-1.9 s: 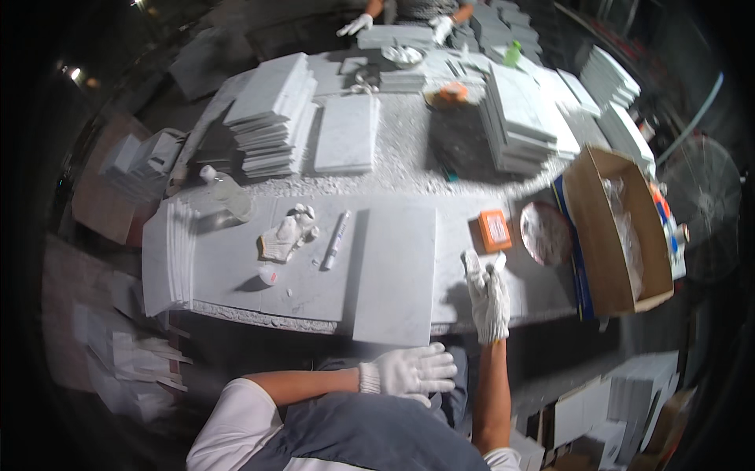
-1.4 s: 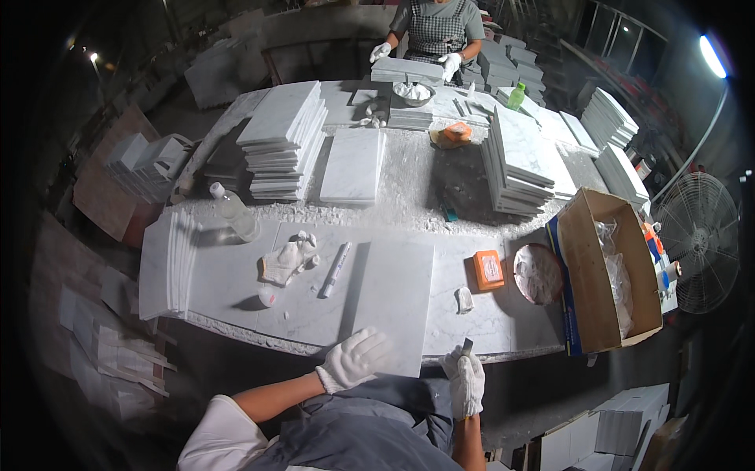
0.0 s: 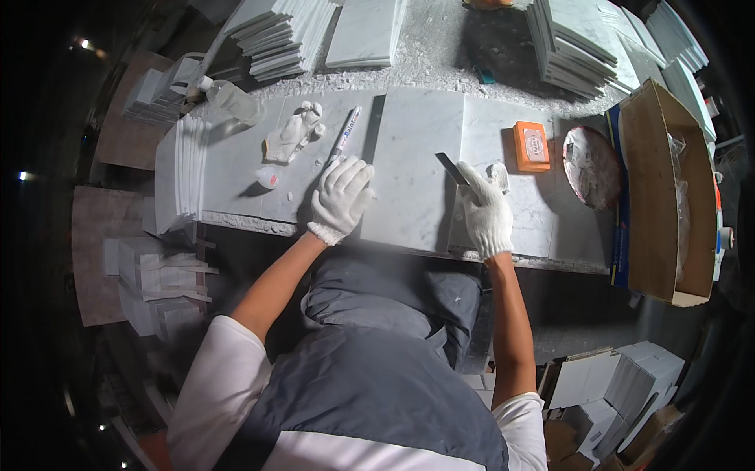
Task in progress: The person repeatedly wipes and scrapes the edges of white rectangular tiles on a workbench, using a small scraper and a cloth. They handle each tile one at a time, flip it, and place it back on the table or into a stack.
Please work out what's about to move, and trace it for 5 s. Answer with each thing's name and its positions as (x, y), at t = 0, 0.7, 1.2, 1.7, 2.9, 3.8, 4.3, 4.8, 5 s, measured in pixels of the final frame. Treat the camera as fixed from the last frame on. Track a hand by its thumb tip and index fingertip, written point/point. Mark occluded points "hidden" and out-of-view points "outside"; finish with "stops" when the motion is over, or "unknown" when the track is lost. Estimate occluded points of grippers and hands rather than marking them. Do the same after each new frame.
small flat metal scraper blade: (452, 170) (435, 164) (433, 163) (435, 162) (495, 259) (591, 193) (588, 189) (520, 221) (425, 242)
left hand: (371, 192)/(370, 168) (370, 192)/(371, 170) (373, 194)/(376, 172) (375, 194)/(377, 171) (384, 251)/(384, 217) (365, 246)/(362, 224) (365, 246)/(361, 224) (364, 238)/(362, 225) (357, 240)/(356, 230)
right hand: (467, 194)/(465, 167) (453, 182)/(445, 162) (446, 177)/(437, 158) (450, 173)/(444, 166) (487, 278)/(483, 273) (591, 199)/(591, 195) (590, 195)/(589, 188) (525, 229)/(526, 216) (445, 253)/(447, 243)

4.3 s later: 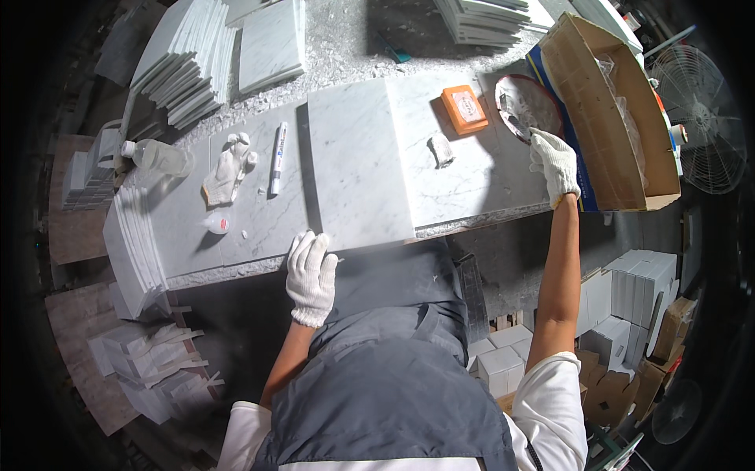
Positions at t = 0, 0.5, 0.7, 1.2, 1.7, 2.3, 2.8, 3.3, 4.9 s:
small flat metal scraper blade: (530, 132) (475, 183) (391, 233) (361, 240) (388, 244) (376, 239) (356, 243) (347, 237) (380, 234)
small translucent glue squeeze bottle: (217, 223) (217, 223) (217, 223) (217, 223) (217, 223) (228, 223) (258, 248) (262, 252) (320, 273)
left hand: (334, 258)/(322, 238) (330, 251)/(324, 238) (324, 255)/(319, 245) (316, 266)/(312, 256) (267, 252)/(245, 248) (245, 220)/(236, 219) (279, 246)/(259, 235) (284, 252)/(263, 238) (332, 283)/(316, 264)
right hand: (534, 137)/(530, 131) (483, 189)/(479, 176) (413, 238)/(411, 227) (386, 250)/(377, 234) (394, 267)/(385, 252) (384, 260)/(391, 232) (377, 260)/(361, 236) (364, 256)/(354, 232) (401, 259)/(388, 232)

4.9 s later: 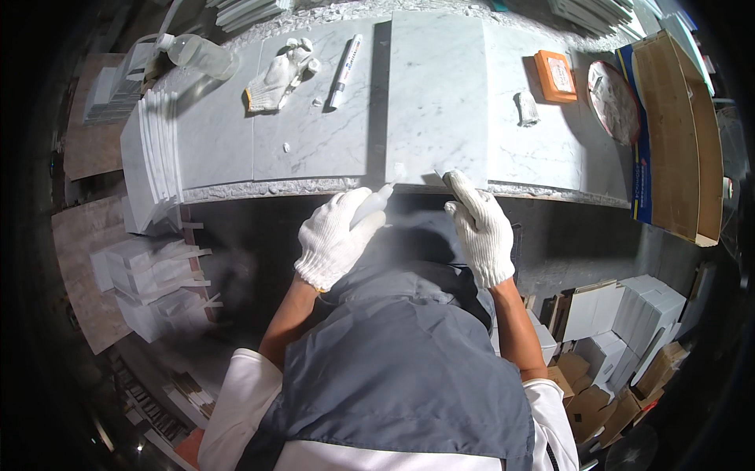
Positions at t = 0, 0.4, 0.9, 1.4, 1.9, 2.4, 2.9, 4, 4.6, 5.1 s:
small flat metal scraper blade: (445, 178) (447, 177) (448, 175) (449, 174) (447, 174) (461, 180) (456, 188) (408, 284) (423, 274) (429, 269)
small translucent glue squeeze bottle: (370, 205) (372, 201) (374, 197) (373, 197) (372, 198) (353, 193) (265, 131) stops
left hand: (378, 220)/(364, 194) (380, 216)/(366, 192) (383, 211)/(366, 196) (380, 214)/(364, 192) (380, 211)/(365, 197) (362, 202)/(344, 181) (283, 130)/(269, 132) (394, 194)/(373, 155) (400, 189)/(396, 158) (398, 160)/(382, 125)
right hand: (460, 210)/(455, 177) (458, 210)/(457, 177) (462, 209)/(459, 178) (456, 207)/(459, 173) (458, 209)/(458, 177) (460, 207)/(467, 176) (458, 207)/(460, 183) (429, 285)/(405, 259) (447, 284)/(418, 259) (451, 276)/(425, 242)

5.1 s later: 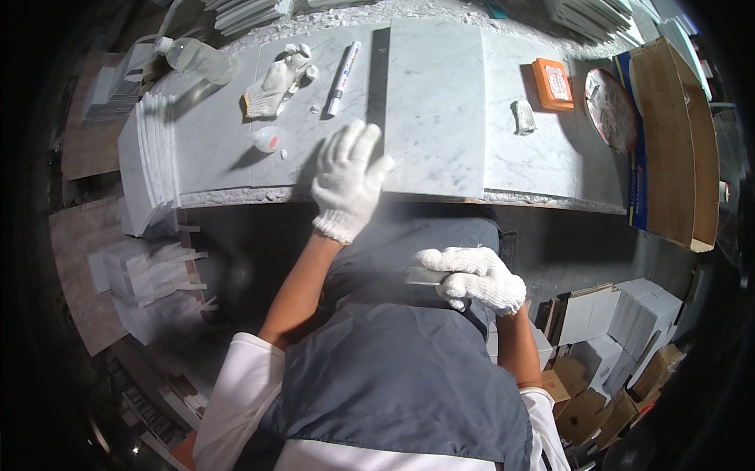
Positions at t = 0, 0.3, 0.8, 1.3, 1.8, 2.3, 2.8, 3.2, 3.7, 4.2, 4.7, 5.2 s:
small flat metal scraper blade: (425, 277) (444, 228) (472, 198) (405, 162) (392, 162) (387, 162) (385, 168) (390, 167) (395, 163) (395, 172) (425, 237) (436, 248)
left hand: (395, 168)/(379, 133) (399, 206)/(397, 173) (346, 172)/(343, 156) (400, 113)/(406, 95) (401, 113)/(408, 98) (397, 111)/(409, 98) (394, 114)/(408, 100) (397, 113)/(408, 99) (399, 113)/(412, 93) (393, 114)/(394, 88) (414, 90)/(414, 71) (434, 136)/(444, 114)
right hand: (446, 284)/(422, 250) (448, 259)/(440, 214) (470, 224)/(466, 210) (428, 188)/(422, 161) (426, 178)/(401, 155) (419, 168)/(391, 149) (416, 174)/(399, 162) (423, 177)/(395, 163) (417, 169)/(396, 156) (417, 175)/(405, 158) (437, 260)/(432, 219) (451, 267)/(438, 241)

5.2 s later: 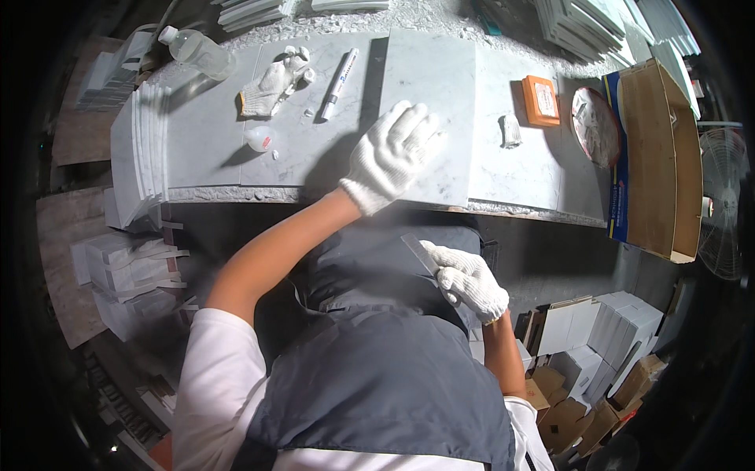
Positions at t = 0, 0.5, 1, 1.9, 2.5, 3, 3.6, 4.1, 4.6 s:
small flat metal scraper blade: (420, 253) (439, 206) (398, 180) (383, 240) (360, 256) (363, 267) (455, 221) (465, 227) (466, 224)
small crumpled white cloth scrap: (510, 131) (510, 131) (510, 131) (510, 131) (510, 131) (510, 131) (510, 131) (510, 131) (462, 94)
left hand: (423, 145)/(435, 125) (336, 197)/(326, 173) (344, 209)/(333, 184) (335, 221)/(332, 207) (347, 251)/(353, 239) (355, 263)/(350, 254) (347, 253)/(352, 246) (488, 176)/(489, 144) (448, 100)/(451, 88)
right hand: (434, 273)/(422, 247) (444, 235)/(452, 207) (412, 206)/(408, 177) (394, 261)/(394, 241) (365, 265)/(366, 257) (362, 279)/(362, 276) (435, 242)/(434, 232) (458, 241)/(459, 232) (462, 235)/(456, 234)

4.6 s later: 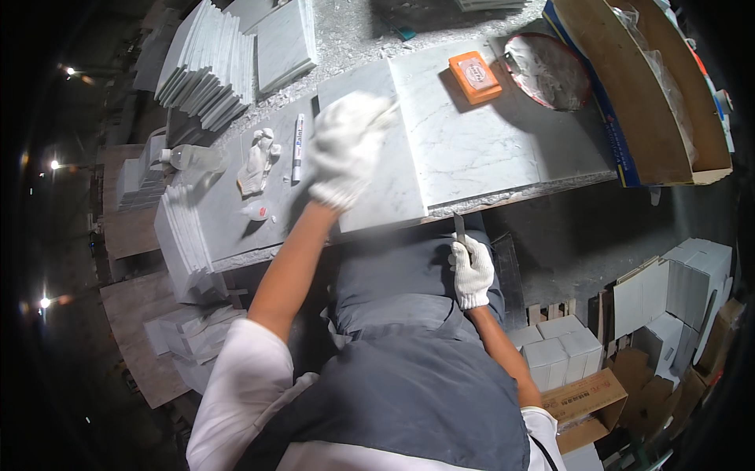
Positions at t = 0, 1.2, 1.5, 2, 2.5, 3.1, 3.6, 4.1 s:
small flat metal scraper blade: (459, 228) (458, 224) (461, 224) (465, 223) (462, 226) (481, 234) (552, 124) (565, 92)
small crumpled white cloth scrap: (380, 115) (306, 144) (319, 171) (324, 174) (317, 175) stops
left hand: (377, 125)/(374, 114) (313, 171)/(303, 157) (321, 171)/(311, 167) (312, 158)/(304, 150) (420, 186)/(426, 147) (440, 273)/(451, 224) (403, 275)/(397, 271) (391, 264)/(389, 254)
right hand: (456, 241)/(454, 241) (456, 243)/(457, 237) (458, 241)/(459, 233) (461, 241)/(462, 234) (458, 243)/(460, 236) (479, 237)/(479, 230) (557, 154)/(568, 135) (575, 94)/(575, 93)

